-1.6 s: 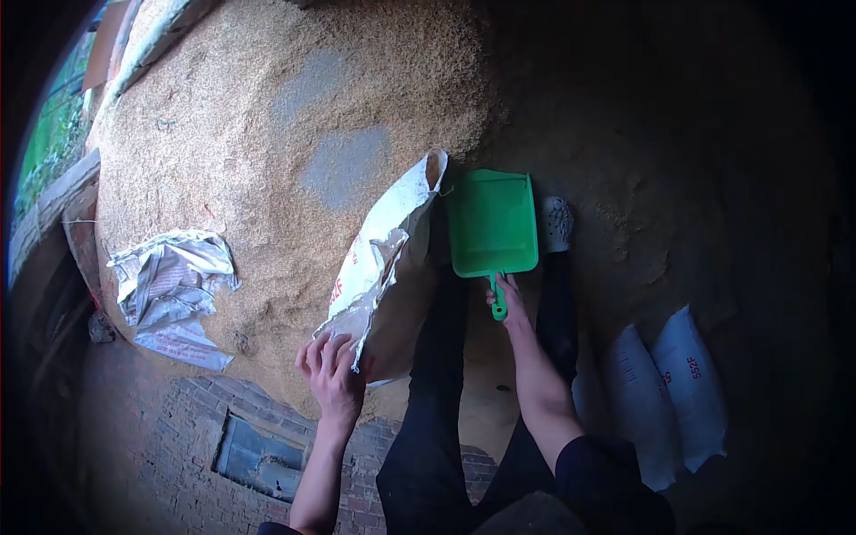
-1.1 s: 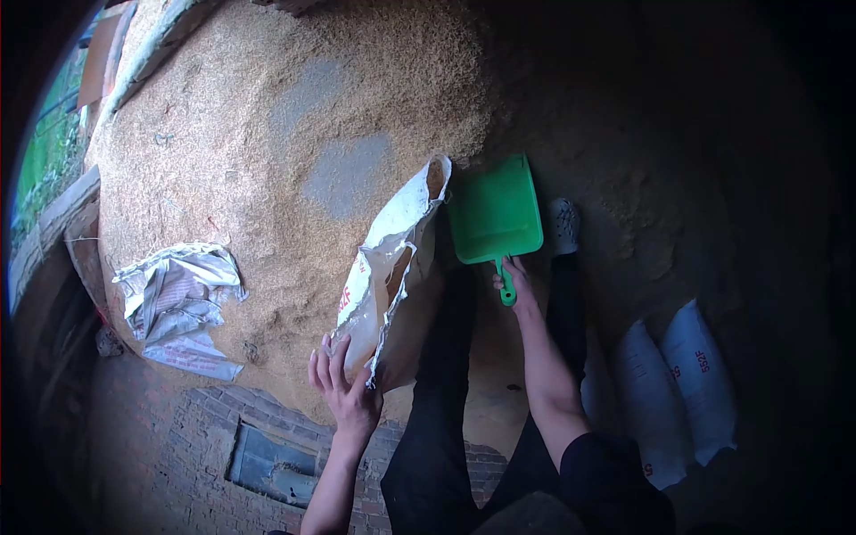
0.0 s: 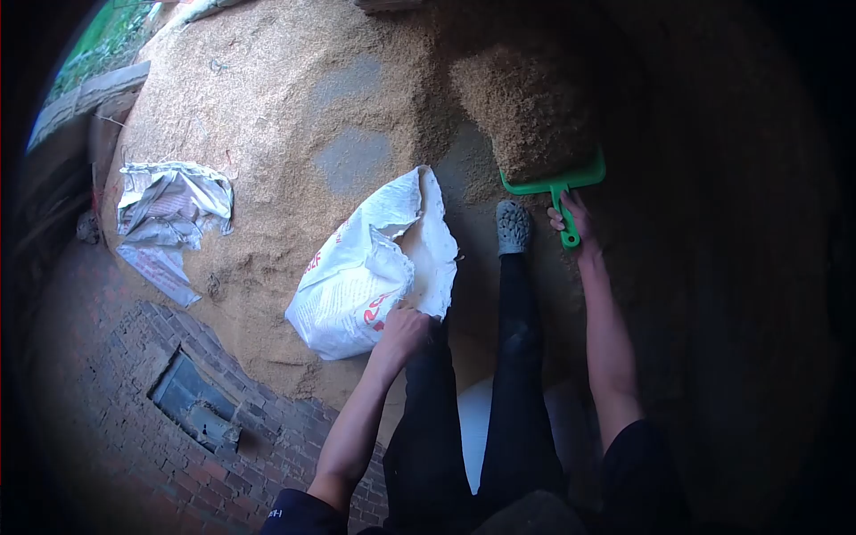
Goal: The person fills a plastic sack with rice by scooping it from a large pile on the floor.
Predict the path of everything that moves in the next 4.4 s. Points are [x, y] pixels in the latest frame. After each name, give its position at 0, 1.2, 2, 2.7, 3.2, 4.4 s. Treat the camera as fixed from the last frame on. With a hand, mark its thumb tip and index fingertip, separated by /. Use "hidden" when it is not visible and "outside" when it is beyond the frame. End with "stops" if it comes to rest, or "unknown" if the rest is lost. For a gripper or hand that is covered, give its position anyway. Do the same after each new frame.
green plastic dustpan: [551, 171] [544, 232] [523, 228] [470, 247] [427, 242] [418, 258]
white woven sack with red print: [372, 270] [375, 304] [362, 315] [347, 308] [337, 317] [339, 331]
left hand: [429, 331]/[426, 328] [422, 261]/[404, 253] [389, 275]/[338, 206] [355, 242]/[359, 184] [439, 323]/[409, 319] [425, 372]/[434, 356]
right hand: [564, 194]/[561, 188] [573, 258]/[566, 249] [566, 255]/[558, 246] [513, 252]/[509, 245] [434, 235]/[440, 234] [435, 295]/[424, 267]

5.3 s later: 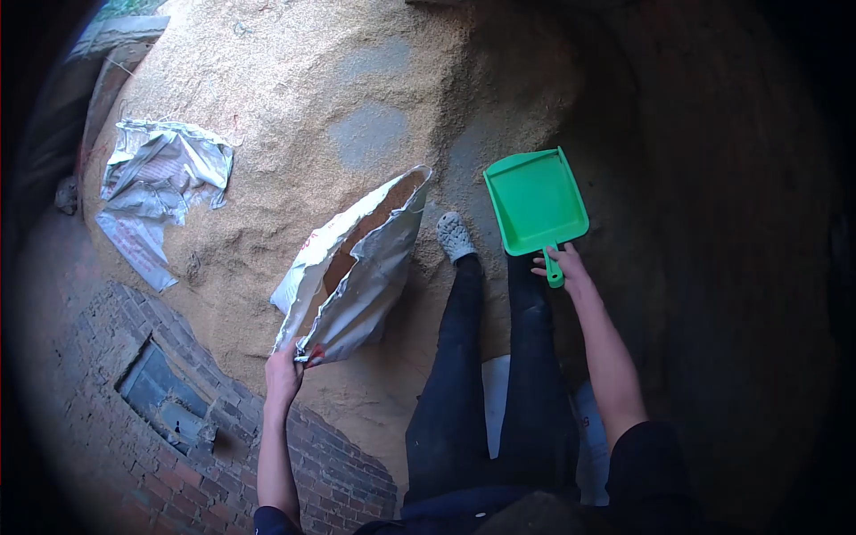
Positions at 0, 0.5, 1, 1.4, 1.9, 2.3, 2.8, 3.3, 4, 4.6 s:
green plastic dustpan: [536, 205] [427, 228] [449, 82] [472, 91] [525, 109] [530, 147] [467, 194] [429, 198] [557, 242] [571, 257]
white woven sack with red print: [350, 274] [335, 306] [345, 279] [389, 213] [385, 231] [398, 236] [375, 250] [352, 259] [422, 238] [453, 221]
left hand: [299, 356]/[303, 340] [273, 404]/[274, 392] [289, 381]/[289, 372] [384, 300]/[388, 286] [443, 229]/[432, 228] [417, 203]/[413, 202] [353, 199]/[350, 173] [340, 198]/[348, 169] [353, 201]/[361, 184] [354, 194]/[359, 177]
right hand: [549, 246]/[549, 241] [419, 261]/[425, 259] [442, 85]/[444, 86] [476, 103]/[475, 102] [539, 133]/[540, 132] [556, 174]/[554, 170] [501, 219]/[499, 206] [483, 231]/[455, 216] [566, 273]/[562, 272] [581, 290]/[577, 288]

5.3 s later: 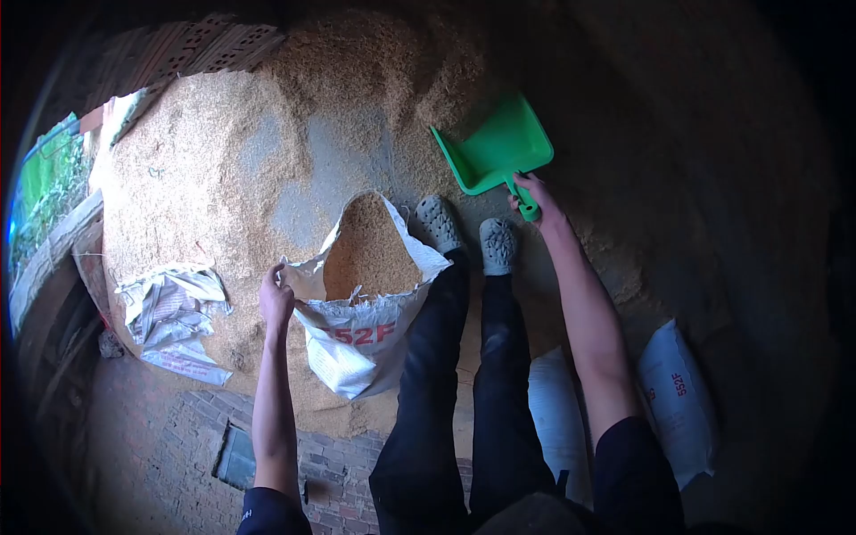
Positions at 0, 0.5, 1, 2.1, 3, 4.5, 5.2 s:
green plastic dustpan: [495, 150] [467, 125] [472, 138] [488, 139] [509, 150] [434, 162] [413, 275]
white woven sack with red print: [364, 301] [345, 307] [345, 307] [345, 307] [345, 307] [345, 307] [367, 314]
left hand: [283, 285]/[281, 266] [306, 54]/[291, 68] [458, 96]/[437, 69] [459, 78]/[437, 51] [496, 103]/[485, 78] [351, 346]/[335, 337] [319, 332]/[289, 324]
right hand: [514, 173]/[511, 173] [486, 147]/[479, 149] [481, 148]/[475, 155] [498, 152]/[496, 156] [516, 154]/[515, 151] [481, 163]/[485, 169] [443, 267]/[451, 266]

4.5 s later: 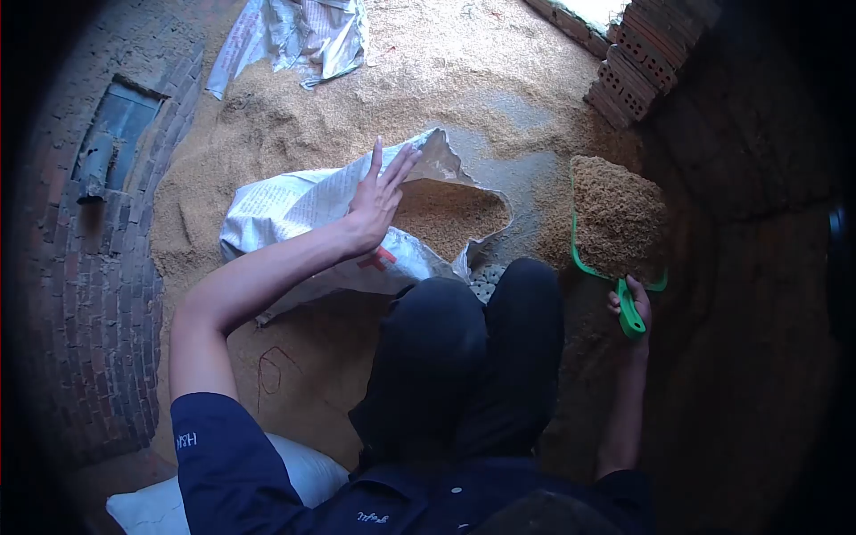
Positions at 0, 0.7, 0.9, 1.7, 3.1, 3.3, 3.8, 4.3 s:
green plastic dustpan: [618, 243] [534, 251] [507, 248] [469, 223] [634, 336] [600, 442] [635, 367] [620, 373]
white woven sack with red print: [350, 227] [353, 238] [346, 237] [345, 233] [379, 198] [382, 197] [402, 207] [411, 187]
left hand: [386, 204]/[391, 183] [402, 160]/[413, 124] [396, 159]/[416, 121] [401, 150]/[441, 113] [388, 75]/[406, 62] [411, 79]/[425, 73] [480, 145]/[504, 133] [593, 264]/[562, 245]
right hand: [632, 277]/[627, 283] [563, 275]/[560, 285] [535, 270]/[537, 278] [494, 226]/[492, 233] [625, 388]/[622, 389] [596, 481]/[588, 480] [638, 392]/[629, 393] [621, 397]/[611, 400]

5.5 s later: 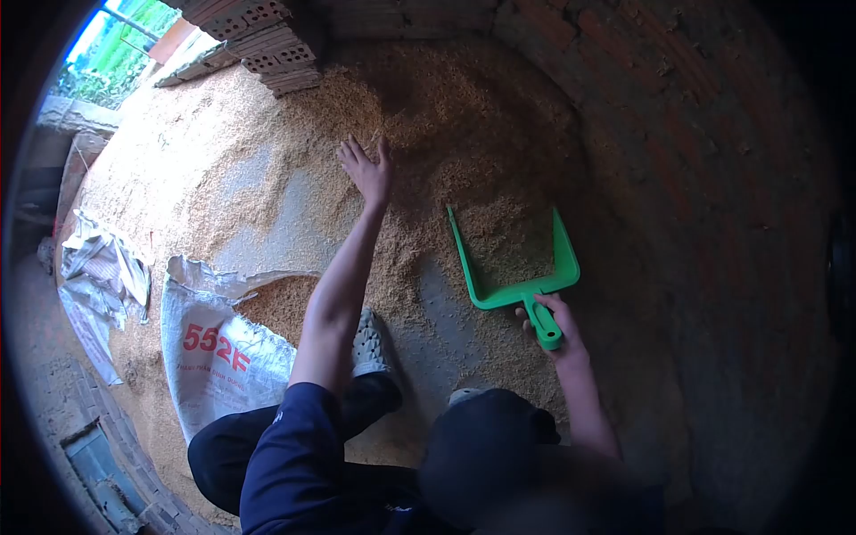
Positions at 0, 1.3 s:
left hand: [384, 140]/[354, 135] [492, 213]/[489, 191]

